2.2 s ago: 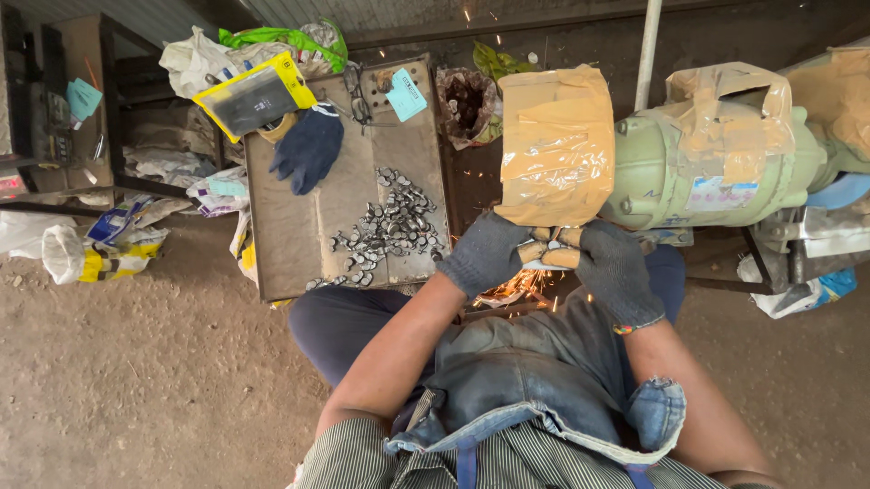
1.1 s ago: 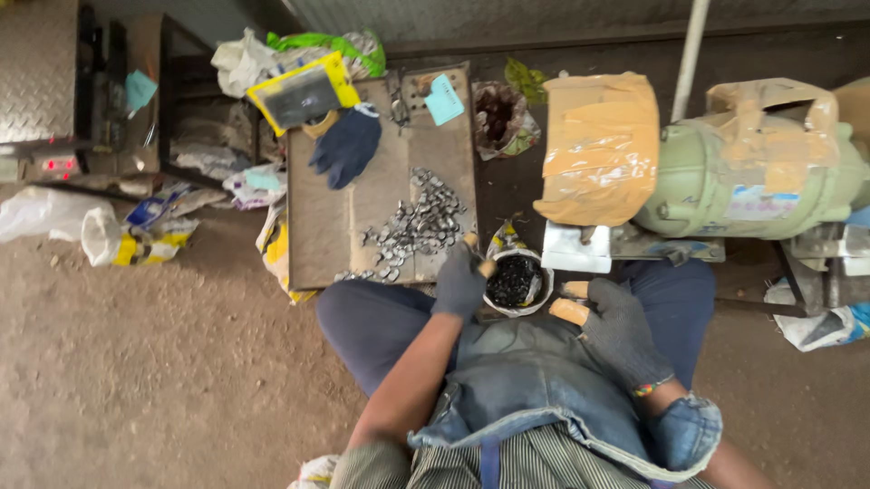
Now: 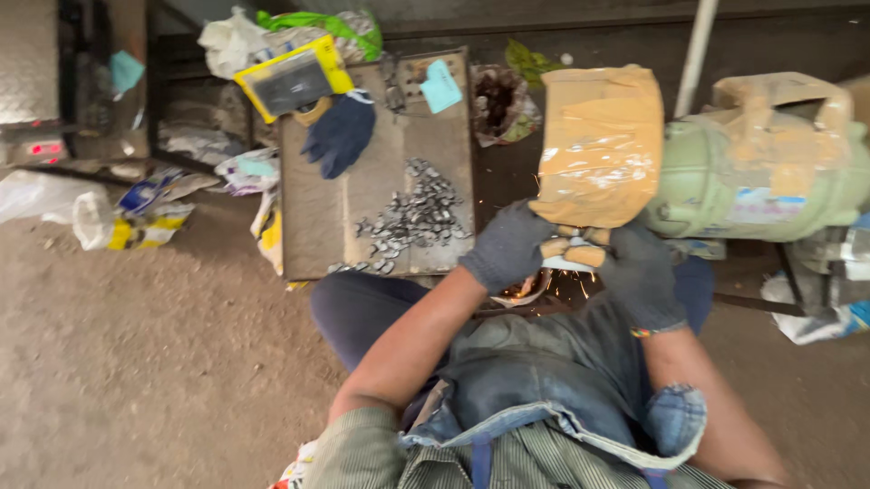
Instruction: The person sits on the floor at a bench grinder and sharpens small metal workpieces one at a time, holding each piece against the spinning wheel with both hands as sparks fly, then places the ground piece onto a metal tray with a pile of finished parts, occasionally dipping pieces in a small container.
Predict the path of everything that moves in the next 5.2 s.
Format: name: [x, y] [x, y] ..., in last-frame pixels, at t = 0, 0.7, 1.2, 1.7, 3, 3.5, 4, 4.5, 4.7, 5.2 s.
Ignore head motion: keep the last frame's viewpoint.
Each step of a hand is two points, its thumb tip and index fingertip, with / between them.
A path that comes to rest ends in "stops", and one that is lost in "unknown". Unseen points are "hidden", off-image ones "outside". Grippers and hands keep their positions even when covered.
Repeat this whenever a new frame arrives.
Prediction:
small metal workpiece: hidden hidden hidden hidden hidden [585, 258] [579, 245] [541, 299] hidden hidden
left hand: [565, 248]/[562, 234] [451, 252]/[455, 223] [478, 271]/[484, 246] [563, 251]/[562, 230] [474, 244]/[477, 226] [559, 259]/[553, 231] [562, 246]/[561, 230] [511, 288]/[521, 269] [450, 225]/[461, 197] [511, 274]/[510, 265]
right hand: [582, 249]/[593, 234] [550, 311]/[561, 295] [540, 312]/[550, 283] [579, 269]/[597, 252] [551, 310]/[562, 289] [578, 270]/[597, 252] [587, 254]/[592, 238] [549, 316]/[558, 295] [549, 317]/[548, 301] [535, 312]/[547, 277]

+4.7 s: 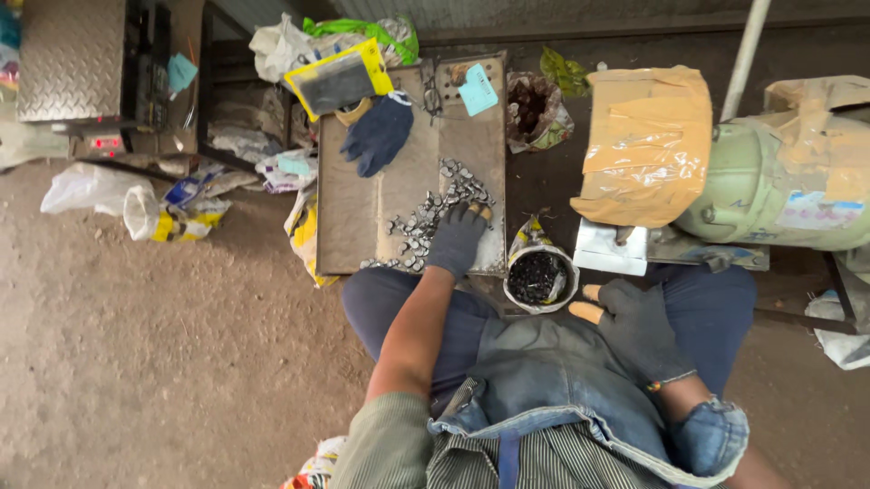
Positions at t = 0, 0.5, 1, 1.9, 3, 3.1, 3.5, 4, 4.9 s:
small metal workpiece: hidden hidden hidden hidden [613, 246] [613, 242] [572, 302] hidden hidden
left hand: [483, 225]/[496, 197] [545, 275]/[543, 266] [606, 250]/[608, 228] [467, 259]/[461, 239] [602, 251]/[596, 240] [604, 250]/[600, 237] [518, 270]/[527, 254] [517, 274]/[511, 244] [604, 252]/[607, 233]
right hand: [582, 320]/[581, 304] [568, 312]/[582, 278] [612, 260]/[631, 244] [583, 315]/[593, 297] [615, 257]/[626, 239] [615, 253]/[629, 236] [589, 315]/[596, 299] [576, 327]/[588, 291] [616, 264]/[629, 244]

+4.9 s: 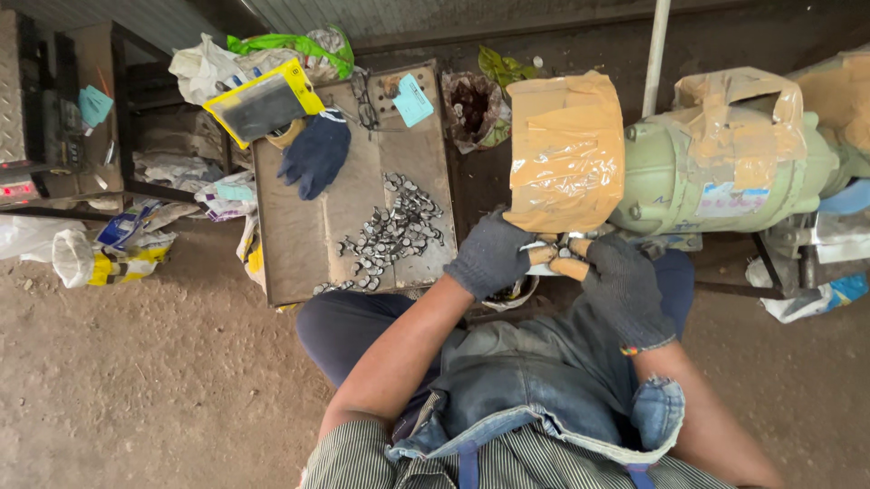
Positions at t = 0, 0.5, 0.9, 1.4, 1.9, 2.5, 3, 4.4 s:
small metal workpiece: [563, 251] [556, 246] [536, 303] hidden hidden hidden hidden hidden
small metal workpiece: hidden hidden hidden hidden [564, 260] [554, 245] hidden hidden
left hand: [548, 255]/[549, 235] [543, 250]/[544, 238] [496, 302]/[504, 293] [428, 247]/[435, 226] [535, 263]/[525, 237] [544, 249]/[542, 236] [436, 272]/[428, 239] [541, 251]/[539, 239]
right hand: [560, 266]/[571, 245] [557, 258]/[565, 235] [554, 314]/[552, 295] [536, 316]/[547, 299] [559, 276]/[571, 254] [554, 259]/[566, 239] [545, 318]/[554, 300] [558, 256]/[568, 237]

